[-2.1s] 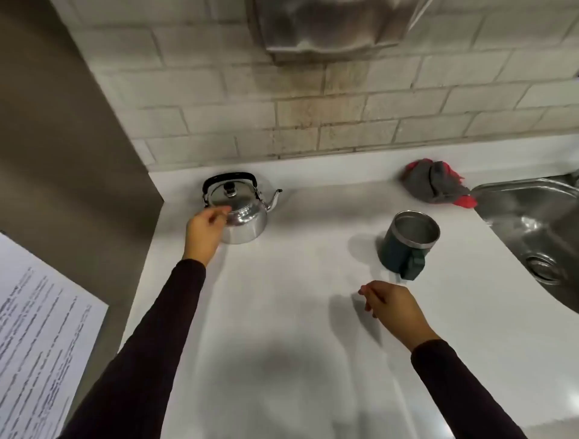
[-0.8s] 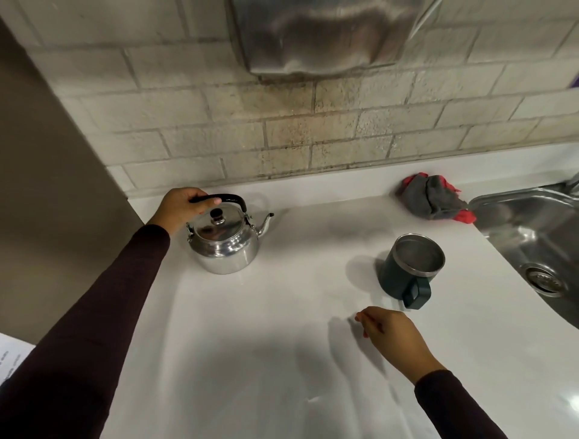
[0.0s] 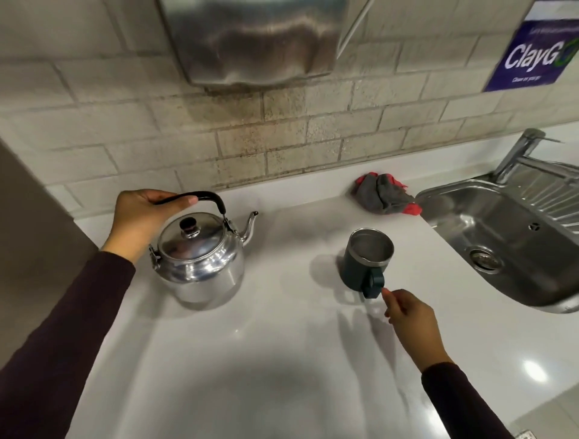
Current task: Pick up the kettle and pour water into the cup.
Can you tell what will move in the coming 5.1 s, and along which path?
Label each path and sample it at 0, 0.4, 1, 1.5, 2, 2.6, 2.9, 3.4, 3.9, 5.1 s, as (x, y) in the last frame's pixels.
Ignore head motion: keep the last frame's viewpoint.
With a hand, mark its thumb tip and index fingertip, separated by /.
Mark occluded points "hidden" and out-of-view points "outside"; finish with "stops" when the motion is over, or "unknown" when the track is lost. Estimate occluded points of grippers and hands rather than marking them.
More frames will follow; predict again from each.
steel kettle with black handle: (199, 260) (252, 294) (349, 294) (340, 273) (328, 260) (322, 255) (324, 253) (323, 257) (321, 256) (317, 266)
left hand: (195, 195)/(186, 193) (246, 224)/(235, 223) (353, 219)/(330, 219) (356, 205)/(339, 200) (353, 198)/(338, 191) (350, 193)/(336, 187) (354, 191)/(337, 183) (353, 195)/(338, 190) (353, 194)/(339, 191) (350, 204)/(339, 202)
right hand: (384, 291)/(385, 311) (373, 265)/(362, 284) (375, 265)/(398, 293) stops

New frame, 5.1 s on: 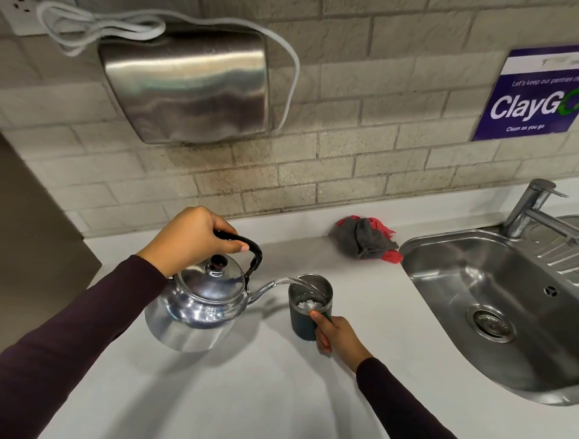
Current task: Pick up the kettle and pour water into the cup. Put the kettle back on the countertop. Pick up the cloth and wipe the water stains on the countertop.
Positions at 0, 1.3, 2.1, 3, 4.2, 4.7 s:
steel kettle with black handle: (201, 301) (206, 340) (150, 291) (170, 276) (181, 277) (181, 277)
left hand: (250, 247)/(244, 244) (196, 274)/(192, 266) (164, 248)/(157, 244) (169, 232)/(174, 227) (237, 363)/(250, 365) (364, 355)/(380, 355)
right hand: (312, 312)/(329, 341) (339, 320)/(352, 341) (248, 340)/(262, 361) (239, 341)/(251, 356) (304, 362)/(324, 391) (400, 319)/(420, 337)

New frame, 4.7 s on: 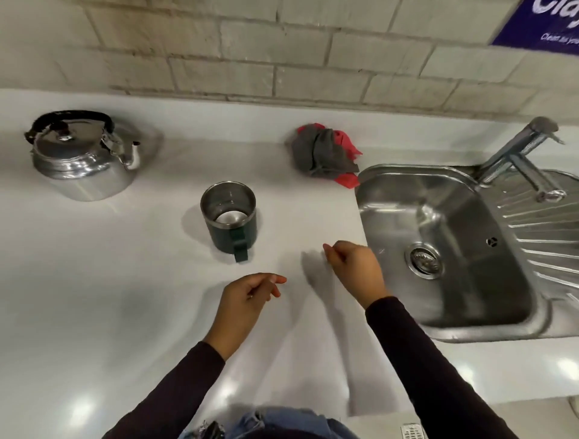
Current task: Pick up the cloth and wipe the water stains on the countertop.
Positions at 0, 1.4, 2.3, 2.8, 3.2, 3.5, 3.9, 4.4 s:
dark green metal mug: (230, 217) (230, 217) (230, 217) (230, 215) (217, 203) (188, 206) (168, 203) (151, 202)
pinkish-red cloth: (342, 143) (364, 84) (301, 255) (300, 255) (300, 220) (262, 197) (248, 247) (234, 191)
left hand: (272, 278)/(287, 281) (265, 265)/(285, 263) (231, 243)/(236, 243) (243, 230)/(246, 252) (222, 223)/(217, 253) (190, 226)/(183, 256) (174, 223)/(167, 255) (150, 225)/(148, 259)
right hand: (327, 247)/(341, 268) (388, 58)/(382, 55) (317, 249)/(317, 230) (280, 273)/(274, 252) (291, 224)/(288, 210) (252, 199)/(250, 191) (242, 264)/(229, 252) (223, 196)/(218, 186)

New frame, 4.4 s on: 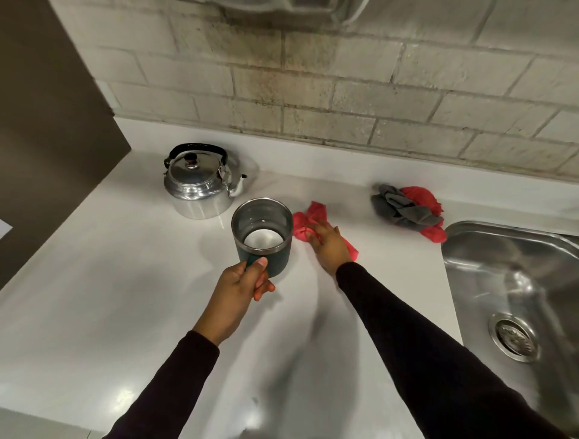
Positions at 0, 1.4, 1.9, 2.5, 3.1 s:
dark green metal mug: (262, 236) (291, 254) stops
pinkish-red cloth: (318, 229) (370, 312) (372, 322) (399, 301) (420, 204)
left hand: (264, 259)/(256, 290) (292, 273)/(286, 300) (293, 273)/(290, 297) (292, 317)/(303, 331) (352, 302)/(370, 315)
right hand: (308, 233)/(304, 222) (370, 301)/(360, 301) (377, 307)/(369, 298) (400, 285)/(390, 281) (412, 194)/(408, 200)

